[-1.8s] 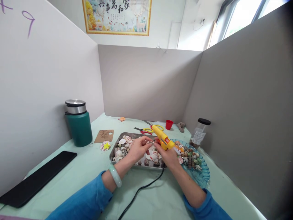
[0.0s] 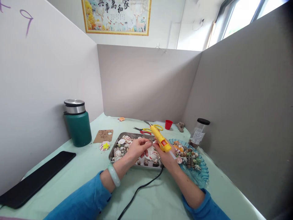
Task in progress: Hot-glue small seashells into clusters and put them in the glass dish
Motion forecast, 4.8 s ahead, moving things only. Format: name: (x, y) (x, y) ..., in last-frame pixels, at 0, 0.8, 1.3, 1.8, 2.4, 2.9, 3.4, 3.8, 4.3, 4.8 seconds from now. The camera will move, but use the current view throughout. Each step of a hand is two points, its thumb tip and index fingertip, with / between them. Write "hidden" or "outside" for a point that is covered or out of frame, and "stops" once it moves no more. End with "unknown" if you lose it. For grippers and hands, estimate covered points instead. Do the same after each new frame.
small white seashell cluster: (152, 143) (152, 142) (152, 143) (151, 142) (151, 141) (152, 141) (152, 141) (152, 141) (152, 141) (146, 137)
left hand: (153, 143)/(151, 145) (152, 144)/(151, 148) (152, 143)/(152, 145) (152, 142)/(152, 143) (151, 141)/(151, 141) (153, 142)/(152, 141) (153, 142)/(152, 141) (152, 141)/(153, 140) (152, 142)/(153, 140) (148, 137)/(147, 135)

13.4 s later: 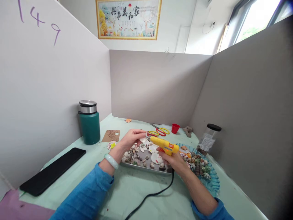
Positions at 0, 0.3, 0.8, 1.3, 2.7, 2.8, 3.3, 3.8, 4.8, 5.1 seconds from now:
yellow hot glue gun: (166, 145) (167, 145) (173, 140) (173, 141) (173, 142) (171, 144) (168, 145) (161, 148) (171, 140) (171, 140)
small white seashell cluster: (146, 135) (146, 136) (156, 141) (159, 143) (158, 143) (158, 143) (157, 145) (153, 145) (158, 144) (159, 144)
left hand: (147, 135)/(150, 133) (149, 137)/(151, 136) (156, 140)/(155, 140) (159, 141)/(157, 140) (159, 144)/(157, 146) (158, 143)/(156, 146) (157, 145)/(155, 148) (156, 143)/(154, 147) (159, 144)/(159, 142) (160, 144)/(160, 144)
right hand: (159, 152)/(158, 150) (160, 151)/(159, 150) (162, 145)/(162, 142) (163, 145)/(161, 144) (163, 145)/(165, 142) (163, 146)/(164, 145) (162, 147)/(163, 144) (162, 151)/(159, 145) (161, 145)/(163, 142) (161, 146)/(162, 142)

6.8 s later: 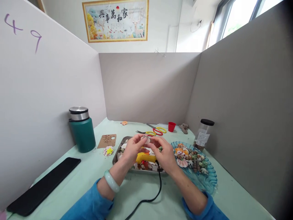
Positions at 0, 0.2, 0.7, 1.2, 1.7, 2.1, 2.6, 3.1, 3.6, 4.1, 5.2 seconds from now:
small white seashell cluster: (147, 140) (149, 141) (150, 143) (151, 143) (150, 144) (150, 143) (151, 144) (151, 143) (152, 142) (150, 145) (148, 146)
left hand: (147, 138)/(147, 138) (151, 141)/(151, 140) (149, 144)/(152, 142) (150, 145)/(153, 144) (151, 144)/(152, 145) (150, 143)/(150, 142) (152, 147)/(152, 141) (151, 148)/(152, 137) (151, 144)/(151, 142) (150, 143)/(150, 144) (145, 146)/(147, 147)
right hand: (151, 143)/(150, 140) (154, 144)/(152, 141) (154, 147)/(152, 145) (155, 146)/(152, 145) (154, 146)/(152, 145) (154, 146)/(153, 146) (156, 146)/(153, 143) (156, 146)/(153, 141) (154, 147)/(152, 147) (151, 147)/(153, 152) (151, 149)/(153, 155)

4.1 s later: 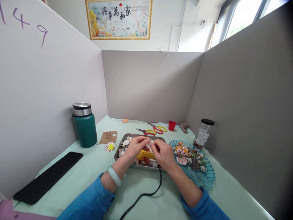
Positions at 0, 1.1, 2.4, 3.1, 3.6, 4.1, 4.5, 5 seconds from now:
right hand: (152, 144)/(153, 149) (152, 146)/(154, 151) (153, 143)/(153, 142) (154, 144)/(152, 145) stops

